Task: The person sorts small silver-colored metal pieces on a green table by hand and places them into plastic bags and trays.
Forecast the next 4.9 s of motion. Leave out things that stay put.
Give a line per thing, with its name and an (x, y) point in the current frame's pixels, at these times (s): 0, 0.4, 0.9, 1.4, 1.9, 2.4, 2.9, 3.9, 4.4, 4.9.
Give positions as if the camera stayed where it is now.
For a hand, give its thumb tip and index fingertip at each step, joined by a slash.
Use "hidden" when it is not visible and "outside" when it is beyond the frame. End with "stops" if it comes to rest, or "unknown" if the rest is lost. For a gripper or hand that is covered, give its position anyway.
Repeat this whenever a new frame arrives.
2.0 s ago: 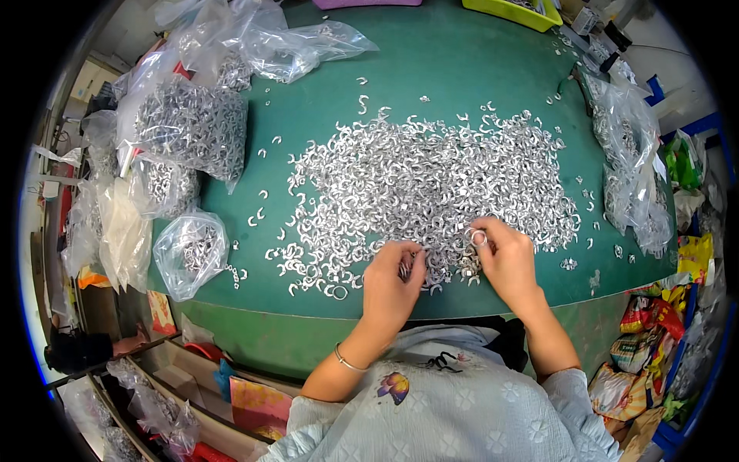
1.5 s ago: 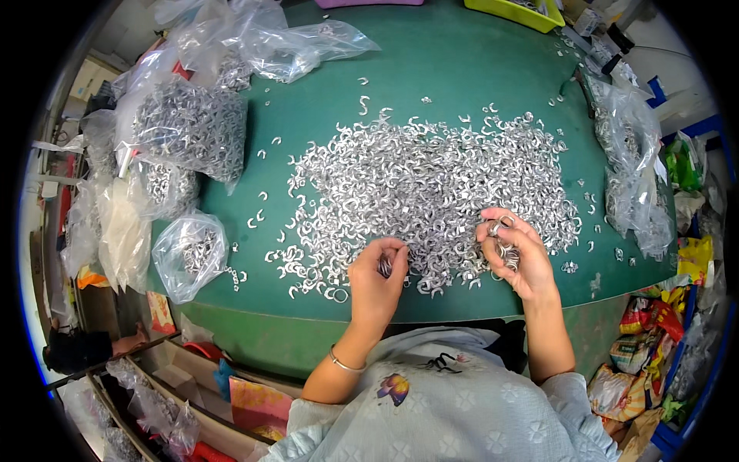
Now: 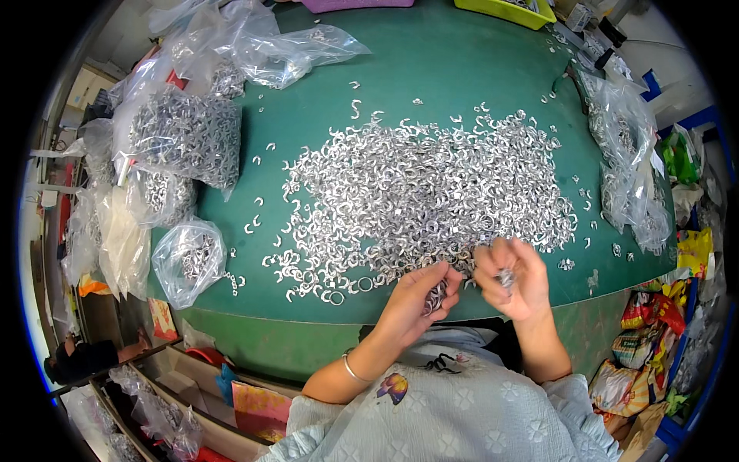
handful of silver metal rings: (434, 298) (426, 291) (416, 283) (407, 275) (400, 275) (392, 275) (406, 294) (379, 294) (364, 293) (391, 304)
small bunch of silver metal rings: (506, 277) (508, 234) (535, 261) (526, 281) (544, 267) (544, 234) (544, 227) (535, 236) (511, 256) (486, 275)
left hand: (442, 264)/(455, 278) (439, 277)/(436, 260) (440, 272)/(441, 263) (422, 271)/(422, 258) (444, 275)/(443, 268) (386, 255)/(390, 267) (430, 285)/(436, 282) (408, 271)/(407, 264) (357, 277)/(369, 268) (420, 299)/(421, 287)
right hand: (512, 236)/(498, 256) (492, 223)/(500, 222) (533, 238)/(525, 241) (510, 275)/(510, 277) (542, 239)/(536, 251) (529, 221)/(529, 215) (546, 203)/(540, 207) (535, 206)/(527, 219) (432, 298)/(444, 295) (456, 280)/(456, 278)

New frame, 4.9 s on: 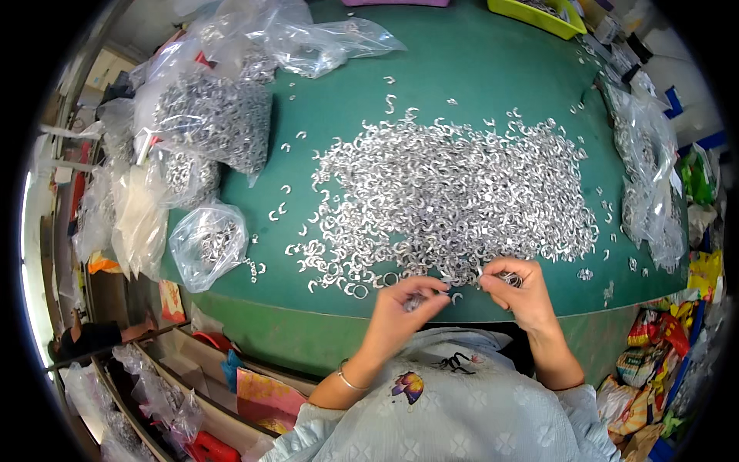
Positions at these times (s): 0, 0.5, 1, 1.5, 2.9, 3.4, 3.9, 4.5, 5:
handful of silver metal rings: (413, 301) (415, 299) (429, 300) (467, 293) (438, 254) (424, 254) (562, 202) hidden hidden
small bunch of silver metal rings: (509, 280) (611, 262) (669, 246) (567, 267) (470, 262) hidden hidden hidden hidden
left hand: (443, 298)/(444, 287) (445, 292)/(447, 282) (455, 296)/(459, 292) (469, 260)/(492, 270) (420, 228)/(438, 226) (405, 221)/(418, 228) (569, 170)/(578, 180) (664, 127)/(661, 115) (507, 232)/(517, 225)
right hand: (480, 282)/(480, 280) (591, 247)/(593, 248) (662, 229)/(664, 230) (582, 234)/(566, 243) (468, 262)/(464, 250) (469, 245)/(466, 217) (575, 251)/(588, 237) (599, 265)/(602, 257) (637, 230)/(637, 222)

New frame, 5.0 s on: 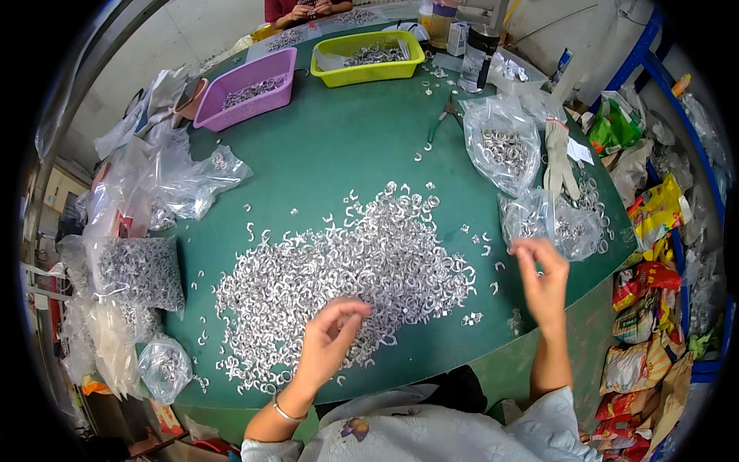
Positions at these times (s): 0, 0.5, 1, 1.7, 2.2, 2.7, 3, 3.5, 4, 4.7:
left hand: (359, 318)/(368, 308) (334, 335)/(340, 323) (328, 331)/(333, 323) (331, 334)/(336, 325) (327, 338)/(332, 328) (329, 340)/(335, 330) (330, 342)/(336, 331) (329, 341)/(334, 330) (328, 343)/(334, 332) (354, 368)/(359, 354)
right hand: (521, 251)/(518, 243) (549, 169)/(541, 162) (528, 172)/(530, 159) (523, 170)/(524, 157) (523, 170)/(525, 159) (528, 159)/(535, 162) (538, 153)/(538, 151) (537, 154)/(536, 142) (557, 190)/(554, 192) (450, 316)/(447, 307)

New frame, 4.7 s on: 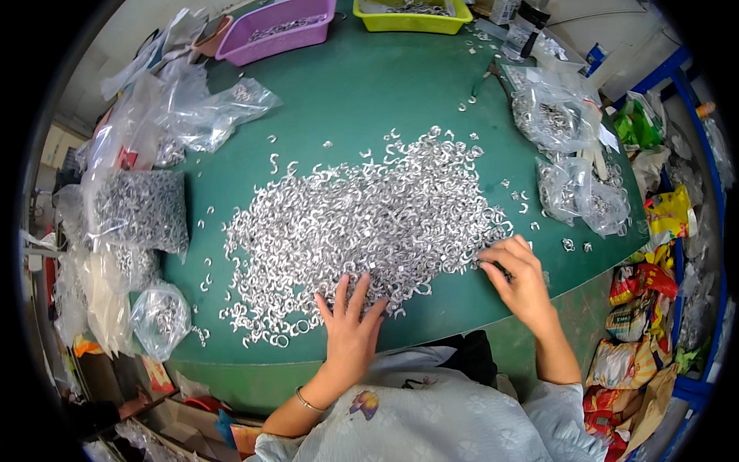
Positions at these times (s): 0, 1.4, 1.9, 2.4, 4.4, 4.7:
cluster of silver metal rings: hidden hidden (459, 244) (434, 233) hidden hidden
left hand: (376, 320)/(383, 304) (378, 247)/(384, 242) (356, 256)/(360, 247) (350, 265)/(350, 249) (429, 236)/(435, 217) (422, 278)/(431, 259)
right hand: (486, 267)/(485, 257) (459, 268)/(463, 264) (430, 245)/(425, 240) (429, 212)/(425, 220) (518, 239)/(513, 247) (487, 214)/(493, 208)

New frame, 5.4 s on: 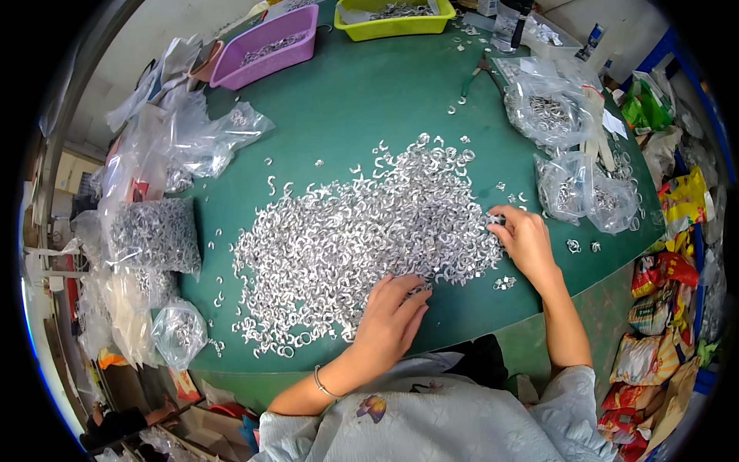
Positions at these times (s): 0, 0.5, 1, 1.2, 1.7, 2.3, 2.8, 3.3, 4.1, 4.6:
cluster of silver metal rings: (499, 219) (506, 273) (419, 333) (389, 350) hidden hidden hidden hidden hidden hidden
small curved silver metal piece: hidden hidden hidden hidden (428, 269) (410, 302) (397, 273) (413, 276) (275, 306) hidden
left hand: (420, 310)/(428, 294) (412, 330)/(431, 321) (414, 318)/(432, 322) (397, 325)/(414, 330) (357, 296)/(353, 287) (357, 288)/(354, 286) (368, 287)/(377, 292) (397, 289)/(401, 290) (305, 340)/(275, 319) (286, 360)/(281, 351)
right hand: (495, 226)/(498, 210) (503, 240)/(493, 259) (414, 364)/(404, 359) (410, 293)/(406, 286) (438, 278)/(427, 274) (417, 311)/(411, 296) (406, 285)/(397, 264) (418, 290)/(415, 270) (276, 310)/(273, 305) (215, 303)/(212, 299)

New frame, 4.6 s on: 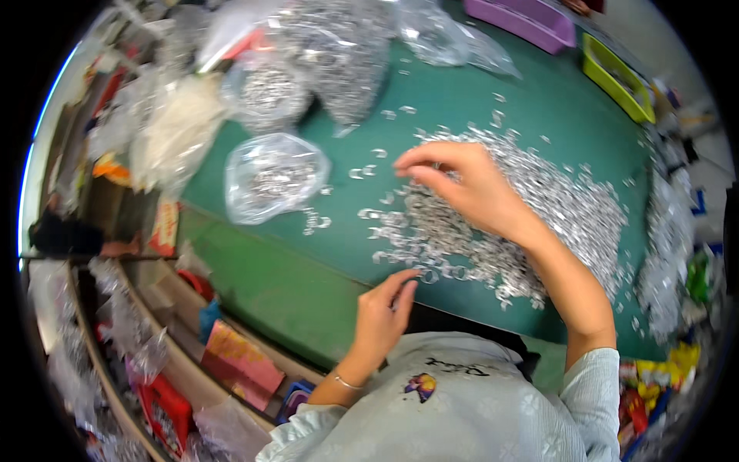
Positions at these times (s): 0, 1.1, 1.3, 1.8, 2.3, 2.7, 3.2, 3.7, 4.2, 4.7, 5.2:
cluster of silver metal rings: hidden hidden hidden hidden (428, 297) (447, 310) (467, 310) (467, 307) (506, 271) (540, 234) (549, 281)
left hand: (415, 283)/(417, 270) (481, 275)/(482, 269) (460, 291)/(459, 272) (451, 282)/(453, 265) (430, 273)/(448, 282) (462, 285)/(477, 288) (479, 277)/(493, 287) (480, 275)/(493, 291) (532, 209)/(532, 197) (559, 218)/(554, 231) (562, 260)/(551, 272)
right hand: (419, 173)/(410, 166) (587, 300)/(589, 292) (554, 298)/(550, 289) (502, 295)/(508, 278) (490, 268)/(487, 259) (536, 252)/(546, 249) (502, 305)/(500, 287) (545, 216)/(550, 203) (588, 204)/(583, 195) (584, 260)/(591, 245) (577, 210)/(578, 205)

